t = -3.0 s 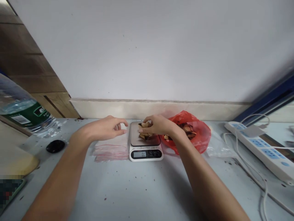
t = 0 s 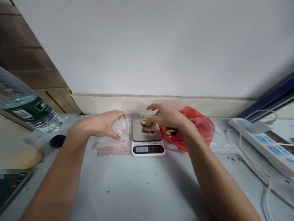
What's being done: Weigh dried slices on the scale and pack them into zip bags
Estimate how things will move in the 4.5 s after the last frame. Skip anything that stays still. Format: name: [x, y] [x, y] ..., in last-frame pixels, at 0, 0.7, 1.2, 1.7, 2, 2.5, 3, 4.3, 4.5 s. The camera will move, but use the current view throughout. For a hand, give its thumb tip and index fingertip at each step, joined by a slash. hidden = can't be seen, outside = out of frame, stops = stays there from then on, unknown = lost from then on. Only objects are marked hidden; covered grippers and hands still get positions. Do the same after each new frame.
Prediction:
clear zip bag: [121, 127] [127, 127] [135, 122] [149, 127] [150, 122] [146, 127] [148, 124] [260, 108] [231, 134]
portion of tan dried slices: [148, 126] [147, 127] [137, 123] [150, 139] [151, 132] [143, 135] [146, 132] [231, 107] [215, 125]
left hand: [119, 137]/[126, 119] [128, 139]/[131, 123] [142, 135]/[141, 116] [139, 105]/[137, 103] [139, 109]/[136, 111] [142, 110]/[141, 115] [137, 108]/[134, 113] [203, 120]/[201, 126] [190, 132]/[187, 138]
right hand: [146, 119]/[145, 110] [148, 128]/[146, 126] [138, 114]/[141, 107] [143, 112]/[153, 111] [148, 109]/[157, 108] [144, 111]/[148, 113] [160, 111]/[160, 115] [261, 110]/[243, 94] [233, 133]/[210, 120]

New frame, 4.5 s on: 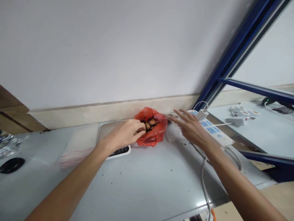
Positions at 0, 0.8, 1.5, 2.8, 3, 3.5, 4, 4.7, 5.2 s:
portion of dark brown dried slices: hidden [135, 128] [141, 116] [100, 136] [100, 134] [100, 134] [100, 134] [104, 134] [110, 135]
left hand: [143, 130]/[143, 136] [112, 134]/[113, 137] [99, 137]/[106, 133] [92, 140]/[100, 132] [93, 136]/[101, 132] [96, 142]/[99, 141] [111, 156]/[115, 156] [109, 127]/[111, 128] [91, 138]/[95, 136]
right hand: [180, 124]/[165, 117] [139, 133]/[140, 126] [147, 122]/[141, 116] [111, 129]/[107, 131] [112, 125]/[112, 125] [125, 158]/[121, 151] [136, 140]/[132, 141] [109, 132]/[116, 126] [120, 136]/[115, 138]

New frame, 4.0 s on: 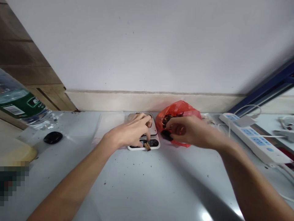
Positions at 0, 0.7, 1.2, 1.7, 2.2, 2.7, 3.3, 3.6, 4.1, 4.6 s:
portion of dark brown dried slices: [143, 120] [144, 123] [142, 124] [141, 126] [140, 121] stops
left hand: [143, 145]/[147, 146] [147, 116]/[149, 117] [123, 124]/[125, 122] [135, 131]/[137, 134] [119, 123]/[122, 123] [106, 133]/[106, 134] [107, 128]/[108, 131] [113, 132]/[113, 131] [104, 132]/[109, 131] [108, 133]/[112, 133]
right hand: [173, 135]/[168, 135] [154, 121]/[156, 116] [153, 127]/[146, 128] [162, 123]/[166, 128] [149, 112]/[149, 115] [148, 112]/[152, 116] [139, 106]/[136, 109] [137, 110]/[134, 112] [137, 112]/[134, 114] [135, 114]/[134, 116]

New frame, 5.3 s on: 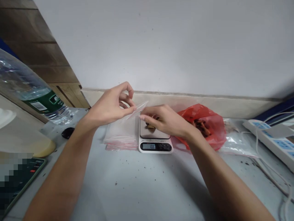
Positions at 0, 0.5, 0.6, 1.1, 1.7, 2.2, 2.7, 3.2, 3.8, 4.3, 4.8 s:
clear zip bag: [129, 122] [147, 116] [148, 115] [132, 116] [137, 123] [139, 121] [135, 115] [136, 117] [147, 116] [151, 121] [151, 117]
portion of dark brown dried slices: [152, 124] [152, 124] [152, 124] [154, 122] [156, 119] [154, 116] [132, 119] [134, 119] [146, 123] [151, 127] [149, 124]
left hand: [136, 109]/[129, 101] [153, 130]/[153, 95] [154, 136]/[155, 95] [135, 127]/[136, 107] [140, 136]/[142, 115] [149, 135]/[148, 114] [143, 128]/[143, 109] [143, 130]/[142, 114] [143, 102]/[144, 101] [150, 103]/[153, 108] [142, 99]/[144, 105]
right hand: [138, 116]/[144, 123] [143, 111]/[150, 108] [140, 109]/[152, 107] [151, 129]/[154, 111] [158, 125]/[155, 124] [150, 120]/[147, 125] [153, 117]/[143, 116] [152, 112]/[150, 111] [152, 107]/[165, 106] [150, 106]/[154, 108] [160, 107]/[162, 110]

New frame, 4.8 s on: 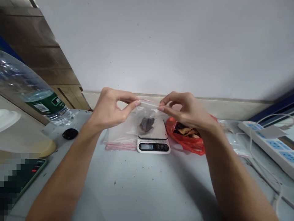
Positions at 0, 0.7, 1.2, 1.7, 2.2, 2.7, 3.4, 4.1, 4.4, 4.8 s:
clear zip bag: [147, 118] [152, 116] [157, 115] [158, 113] [160, 114] [159, 117] [166, 120] [228, 135] [234, 136] [224, 135]
portion of dark brown dried slices: [147, 125] [148, 123] [155, 125] [154, 124] [158, 125] [158, 126] [160, 132] [228, 124] [230, 125] [228, 125]
left hand: [140, 102]/[142, 107] [147, 97]/[148, 102] [161, 103]/[156, 94] [155, 118]/[141, 120] [164, 121]/[144, 123] [158, 116]/[143, 122] [159, 125]/[151, 124] [199, 122]/[199, 124] [198, 128]/[195, 133] [188, 129]/[186, 131]
right hand: [157, 109]/[159, 112] [173, 112]/[178, 117] [151, 120]/[155, 119] [155, 121]/[148, 113] [152, 114]/[160, 117] [154, 109]/[168, 117] [172, 123]/[172, 132] [225, 139]/[219, 118] [224, 132]/[218, 116] [212, 127]/[204, 118]

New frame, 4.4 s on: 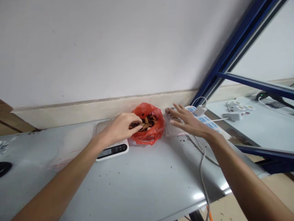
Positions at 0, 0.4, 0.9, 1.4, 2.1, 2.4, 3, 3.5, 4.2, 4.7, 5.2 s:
handful of brown and tan dried slices: hidden hidden [137, 126] [137, 127] [145, 114] [138, 113] [107, 131] [103, 136] stops
small bunch of dried slices: hidden hidden hidden hidden hidden hidden hidden [120, 116] [112, 118] [111, 120] [109, 121]
left hand: [142, 124]/[142, 129] [134, 127]/[136, 129] [123, 131]/[126, 134] [115, 131]/[118, 135] [98, 131]/[102, 132] [94, 131]/[101, 129] [100, 139]/[105, 126] [87, 132]/[94, 125] [84, 135]/[94, 130] [86, 136]/[95, 131] [90, 136]/[97, 131]
right hand: [167, 121]/[164, 108] [162, 119]/[157, 112] [139, 128]/[135, 128] [139, 132]/[133, 126] [148, 119]/[144, 121] [137, 119]/[134, 119] [110, 133]/[104, 131] [113, 124]/[115, 122] [105, 124]/[108, 123] [104, 124]/[107, 122] [100, 125]/[106, 122]

